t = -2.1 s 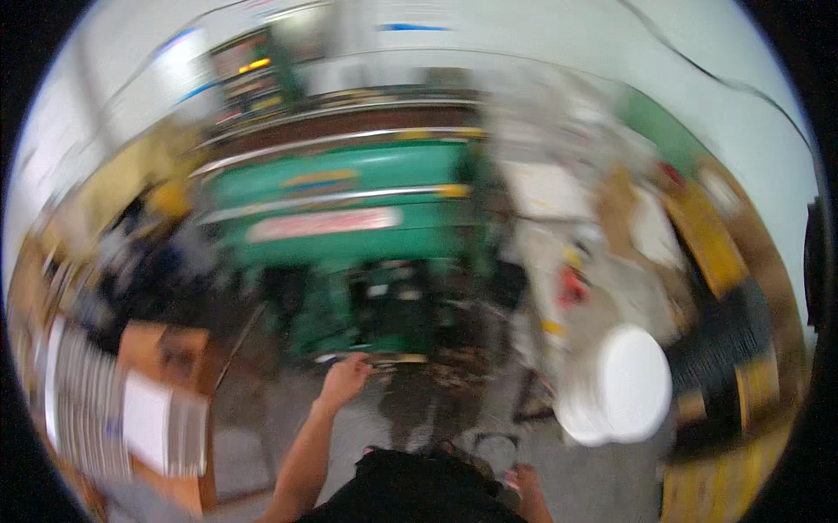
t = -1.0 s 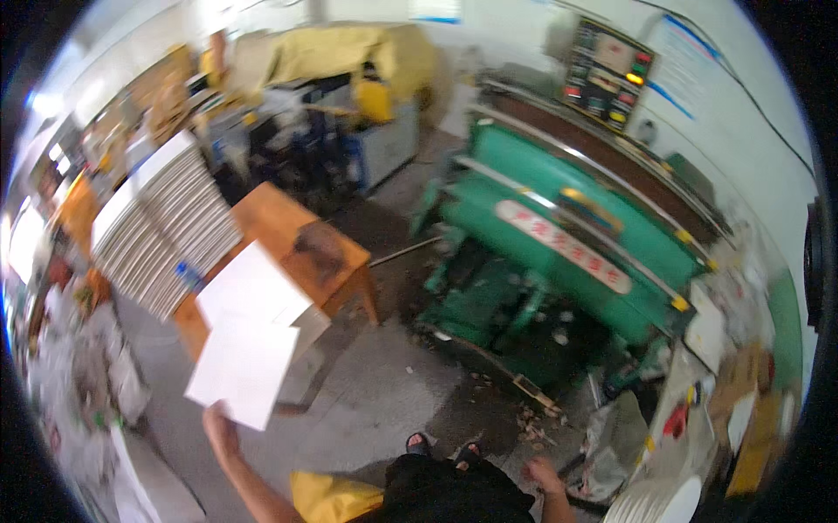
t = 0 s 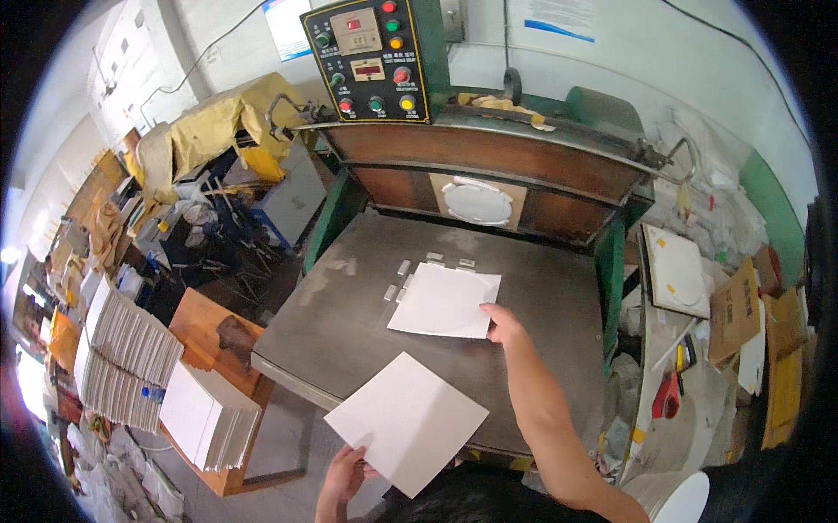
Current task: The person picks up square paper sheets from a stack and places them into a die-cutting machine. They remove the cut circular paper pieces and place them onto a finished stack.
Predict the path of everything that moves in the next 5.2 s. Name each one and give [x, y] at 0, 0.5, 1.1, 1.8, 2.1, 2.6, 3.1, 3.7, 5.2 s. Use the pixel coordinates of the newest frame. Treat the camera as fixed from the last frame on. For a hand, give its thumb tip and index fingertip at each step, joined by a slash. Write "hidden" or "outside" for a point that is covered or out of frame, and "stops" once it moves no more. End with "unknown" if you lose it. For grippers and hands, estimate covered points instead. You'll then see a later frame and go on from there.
white paper sheet with round cut piece: [445, 302] [561, 317] [571, 431] [584, 501] [682, 509] outside [677, 515] stops
white paper sheet with round cut piece: [406, 422] [452, 302] stops
white paper sheet with round cut piece: [190, 412] [190, 412] [190, 412] [190, 412] [190, 412] [190, 412] [190, 412] [200, 408] [382, 426]
left hand: [364, 450]/[369, 439] [438, 334]/[440, 330] [498, 324]/[490, 301] [555, 471]/[563, 467] [651, 493]/[656, 487] [658, 516]/[657, 509] [454, 450]/[451, 435] [206, 449]/[206, 451] [348, 448]/[351, 433]
right hand: [480, 305]/[479, 306] [600, 356]/[597, 345] [596, 483]/[605, 468] outside outside outside outside [504, 475]/[503, 475] [501, 307]/[502, 313]

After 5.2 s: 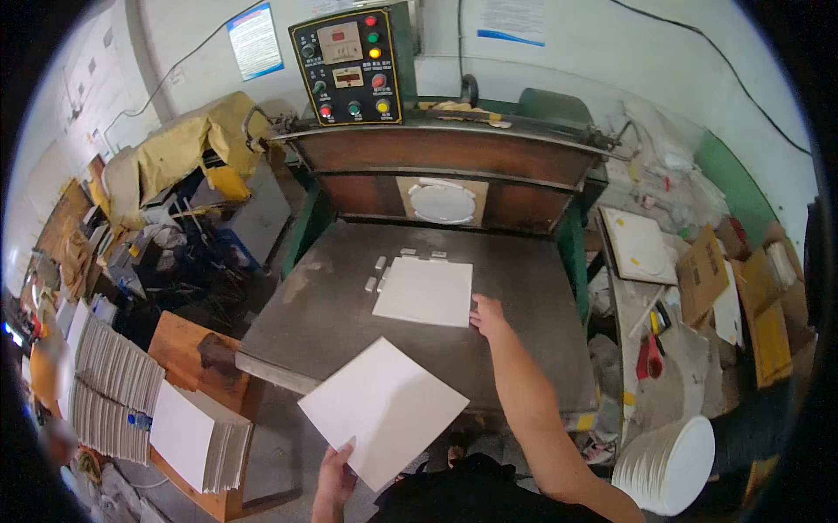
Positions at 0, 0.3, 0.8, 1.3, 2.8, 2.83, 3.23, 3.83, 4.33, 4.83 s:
white paper sheet with round cut piece: [424, 290] [426, 288] [548, 305] [581, 383] [697, 464] [700, 469] [688, 462] stops
white paper sheet with round cut piece: [382, 412] [415, 380] [436, 281] [425, 288] [641, 416] [641, 416] [641, 416] hidden hidden hidden
white paper sheet with round cut piece: [181, 433] [181, 433] [181, 433] [181, 433] hidden hidden hidden [182, 439] [184, 446] [149, 424]
left hand: [349, 445]/[349, 431] [383, 440]/[390, 427] [431, 328]/[434, 325] [475, 307]/[467, 287] [671, 443]/[670, 434] [672, 444]/[671, 435] [616, 436]/[616, 427] [212, 480]/[197, 485] [203, 493]/[206, 494] [155, 471]/[158, 460]
right hand: [474, 294]/[476, 301] [459, 297]/[455, 299] [590, 342]/[586, 334] [619, 424]/[619, 420] outside outside outside [514, 457]/[514, 458] [483, 454]/[485, 455] [461, 435]/[463, 427]

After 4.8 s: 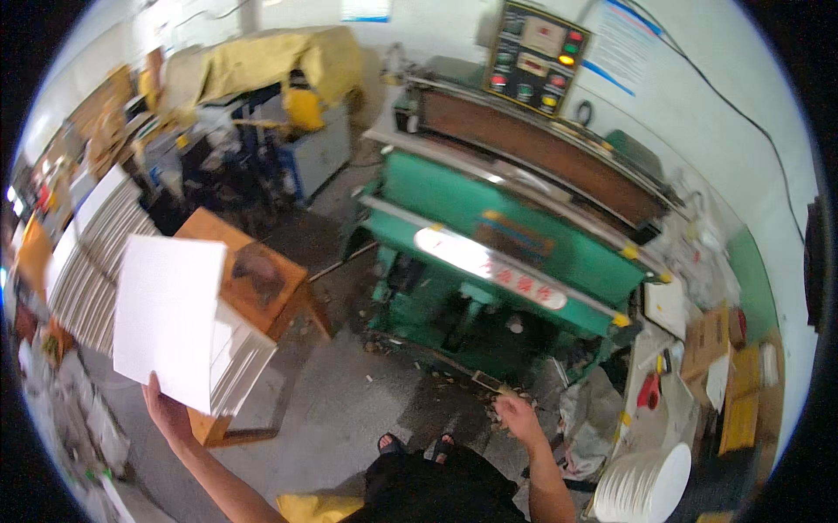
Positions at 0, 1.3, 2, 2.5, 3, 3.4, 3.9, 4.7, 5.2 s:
white paper sheet with round cut piece: hidden [586, 279] [600, 388] [594, 421] [697, 456] [669, 492] [672, 480] stops
white paper sheet with round cut piece: [168, 318] [501, 272] [500, 271] [516, 266] stops
white paper sheet with round cut piece: hidden [190, 338] [190, 338] [190, 338] [190, 338] [190, 338] [190, 338] [204, 334] [196, 410]
white paper offcut frame: hidden hidden [544, 381] [610, 464] outside outside hidden hidden hidden
left hand: [155, 376]/[161, 362] [487, 304]/[488, 302] [535, 298]/[529, 279] [574, 391]/[569, 399] [668, 442]/[669, 445] [659, 480]/[652, 480] [587, 437]/[583, 430] [195, 384]/[192, 386] [184, 438]/[191, 428]
right hand: [501, 408]/[501, 402] [609, 317]/[604, 310] [615, 430]/[618, 420] [583, 474]/[581, 468] outside outside outside [503, 452]/[500, 453] [503, 480]/[503, 484]

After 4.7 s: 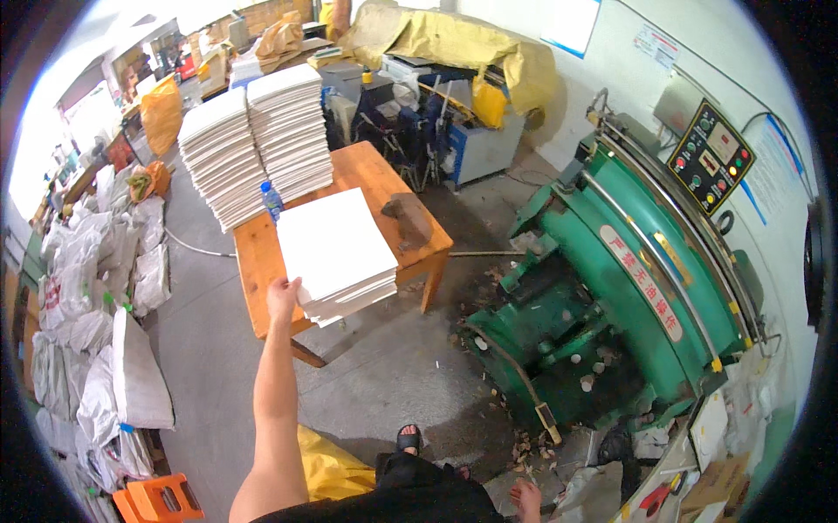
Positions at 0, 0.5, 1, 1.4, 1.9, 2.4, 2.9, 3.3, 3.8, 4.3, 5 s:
white paper sheet with round cut piece: [625, 321] [625, 321] [625, 321] [606, 322] [639, 321] [639, 451] [651, 456] [648, 480] outside outside outside
white paper sheet with round cut piece: [335, 243] [293, 301] [453, 265] [550, 383] [594, 352] [617, 327] [614, 320] [621, 318] stops
left hand: [298, 280]/[291, 282] [260, 319]/[270, 315] [405, 305]/[408, 289] [505, 386]/[505, 378] [568, 367]/[568, 368] [599, 355]/[594, 347] [624, 363]/[626, 348] [652, 423]/[633, 449] [650, 519]/[649, 521] outside [448, 361]/[446, 361]
right hand: [523, 481]/[518, 481] [502, 508]/[499, 512] [626, 397]/[619, 388] [622, 350]/[619, 354] [646, 360]/[643, 356] [621, 491]/[623, 491] [628, 511]/[631, 509] outside outside outside outside

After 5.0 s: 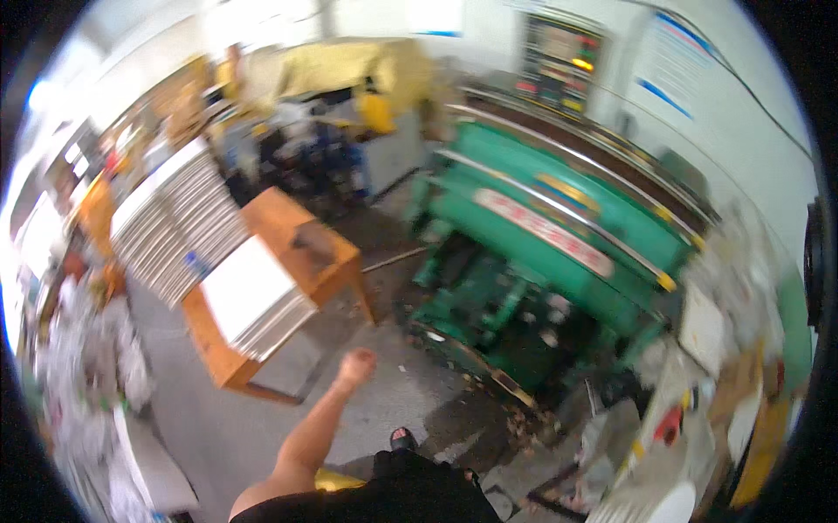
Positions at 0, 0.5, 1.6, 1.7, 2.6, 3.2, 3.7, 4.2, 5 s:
white paper sheet with round cut piece: [526, 258] [526, 258] [526, 258] [526, 258] [612, 303] [599, 379] [575, 417] [679, 475] [670, 509]
white paper sheet with round cut piece: [246, 288] [235, 295] [430, 317] [448, 335] [514, 267] [512, 266] [525, 263] stops
white paper offcut frame: hidden hidden hidden hidden hidden hidden [589, 477] outside outside
left hand: [367, 361]/[367, 361] [226, 345]/[222, 347] [370, 338]/[374, 329] [392, 354]/[397, 347] [501, 291]/[502, 290] [550, 298]/[547, 282] [561, 377]/[565, 382] [658, 448]/[664, 444] [644, 486]/[643, 482]
right hand: [508, 506]/[503, 507] [498, 437]/[497, 443] [571, 288]/[568, 291] [562, 286]/[561, 293] [634, 342]/[631, 335] [616, 434]/[620, 428] [566, 477]/[566, 471] outside outside

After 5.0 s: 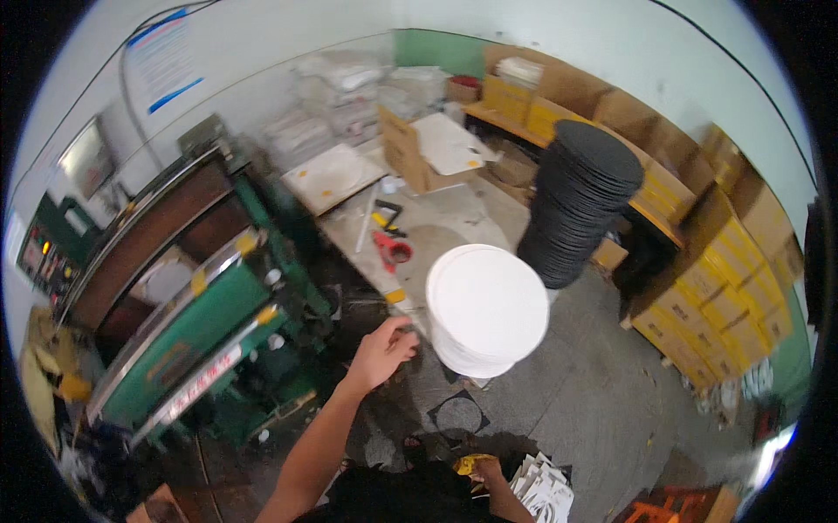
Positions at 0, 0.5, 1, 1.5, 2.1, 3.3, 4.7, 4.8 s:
white paper sheet with round cut piece: [182, 359] [182, 359] [182, 359] [182, 359] [182, 359] [253, 331] [352, 316] [426, 287]
white square paper sheet: outside outside outside outside [182, 478] [186, 362] stops
white paper offcut frame: hidden hidden hidden hidden hidden hidden [555, 443] [587, 499]
left hand: [409, 336]/[411, 330] outside outside unknown
right hand: [477, 460]/[475, 460] [421, 416]/[424, 419] [346, 440]/[354, 437] [349, 442]/[355, 441] [203, 338]/[212, 336] [309, 333]/[309, 322] [533, 483]/[538, 479] [553, 499]/[559, 497]

